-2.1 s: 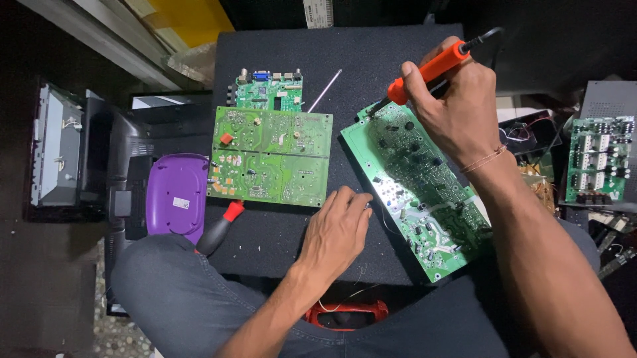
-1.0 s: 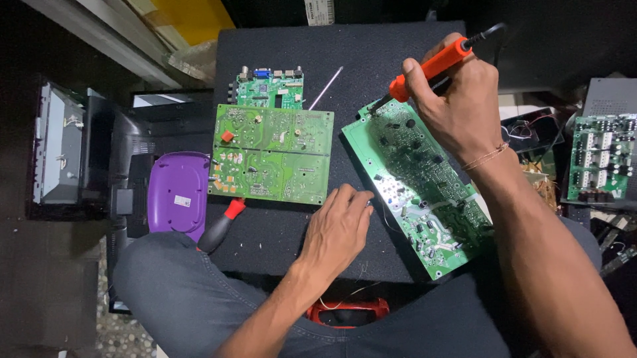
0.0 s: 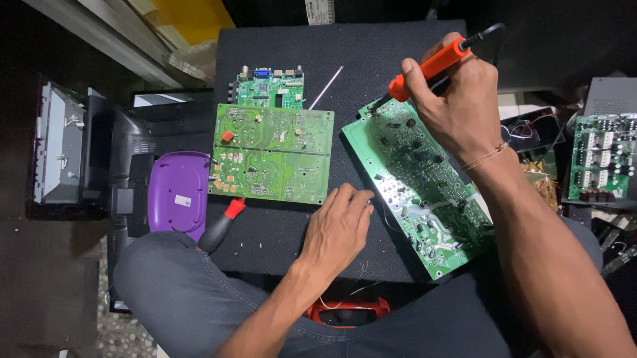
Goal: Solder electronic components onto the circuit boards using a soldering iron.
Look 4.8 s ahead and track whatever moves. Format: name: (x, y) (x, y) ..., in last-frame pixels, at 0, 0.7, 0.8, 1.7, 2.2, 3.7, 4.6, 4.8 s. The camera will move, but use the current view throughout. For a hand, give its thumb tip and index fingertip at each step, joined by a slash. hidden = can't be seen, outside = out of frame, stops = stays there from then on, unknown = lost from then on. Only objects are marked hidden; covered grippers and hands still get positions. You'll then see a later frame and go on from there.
left hand: (369, 208)/(370, 198) (369, 208)/(371, 198) (369, 208)/(371, 198) (370, 208)/(371, 198) (369, 208)/(372, 199) (365, 208)/(364, 192) (356, 105)/(358, 95) (362, 111)/(361, 95)

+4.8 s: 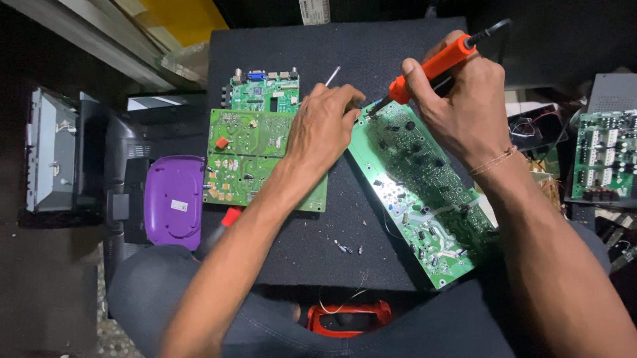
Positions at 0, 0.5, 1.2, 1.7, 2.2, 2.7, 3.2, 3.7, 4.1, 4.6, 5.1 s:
orange soldering iron: (433, 68) (433, 66) (443, 63) (450, 60) (451, 61) (454, 61) (450, 60) (442, 63) (438, 65) stops
left hand: (360, 115)/(359, 99) (356, 115)/(358, 96) (355, 114)/(364, 94) (348, 110)/(362, 97) (339, 108)/(360, 84) (345, 108)/(347, 86) (346, 111)/(348, 104) (348, 109)/(351, 102) (351, 110)/(355, 102) (354, 116)/(360, 98) (357, 114)/(361, 101)
right hand: (405, 59)/(429, 76) (409, 57)/(432, 72) (417, 53)/(440, 70) (425, 47)/(449, 67) (427, 47)/(449, 66) (428, 49)/(450, 67) (426, 50)/(439, 68) (418, 52)/(431, 69) (413, 55)/(427, 72) stops

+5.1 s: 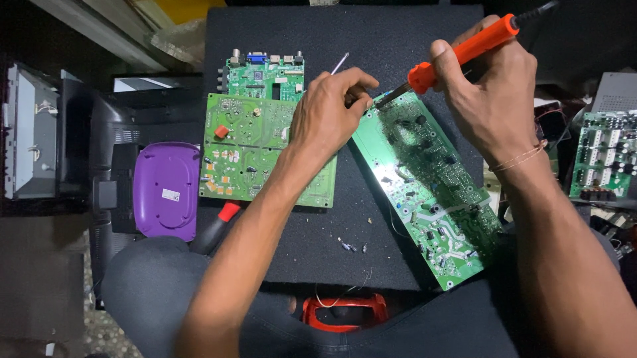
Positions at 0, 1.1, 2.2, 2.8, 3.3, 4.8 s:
orange soldering iron: (463, 54) (481, 48) (498, 43) (502, 44) (482, 49) (502, 47)
left hand: (368, 102)/(374, 87) (372, 102)/(377, 88) (374, 103)/(376, 97) (373, 100)/(373, 100) (372, 95)/(372, 88) (324, 165)/(322, 165)
right hand: (436, 42)/(454, 60) (458, 33)/(467, 52) (475, 29)/(472, 63) (479, 32)/(477, 59) (458, 37)/(466, 64) (480, 34)/(483, 61)

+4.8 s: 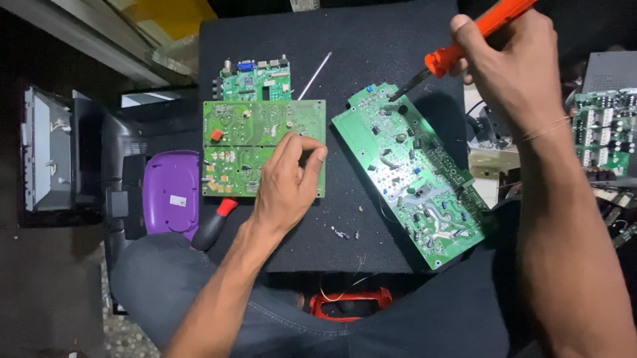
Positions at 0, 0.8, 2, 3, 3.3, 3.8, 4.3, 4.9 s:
orange soldering iron: (481, 29) (486, 32) (446, 42) (460, 34) (500, 37) (554, 63) outside (578, 63)
left hand: (320, 153)/(319, 155) (330, 157)/(328, 154) (333, 160)/(333, 157) (334, 161)/(335, 158) (335, 160)/(336, 157) (351, 174)/(354, 166) (393, 220)/(404, 215) (411, 244)/(420, 244)
right hand: (458, 19)/(465, 45) (467, 20)/(484, 51) (422, 29)/(443, 57) (436, 19)/(453, 44) (487, 13)/(497, 52) (533, 46)/(555, 86) (619, 72)/(628, 99) (549, 39)/(562, 72)

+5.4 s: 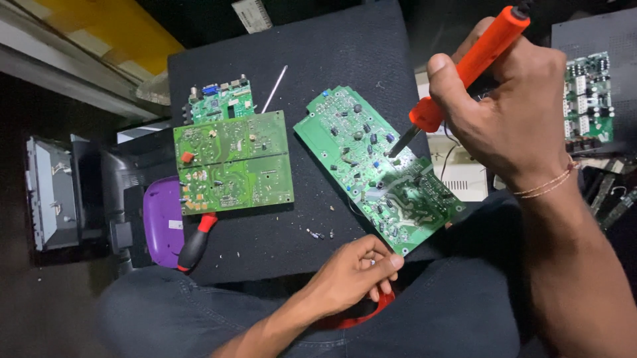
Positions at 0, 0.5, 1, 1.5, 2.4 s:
orange soldering iron: (469, 69) (508, 72) (486, 79) (504, 118) (465, 217)
long green circuit board: (376, 169) (375, 167) (361, 165) (357, 159) (357, 159)
left hand: (400, 259)/(394, 266) (390, 252)/(383, 268) (360, 250)/(351, 267) (338, 248)/(333, 262) (339, 248)/(337, 251)
right hand: (437, 55)/(463, 85) (477, 49)/(499, 84) (450, 63)/(478, 96) (462, 107)/(484, 117) (428, 217)/(448, 212)

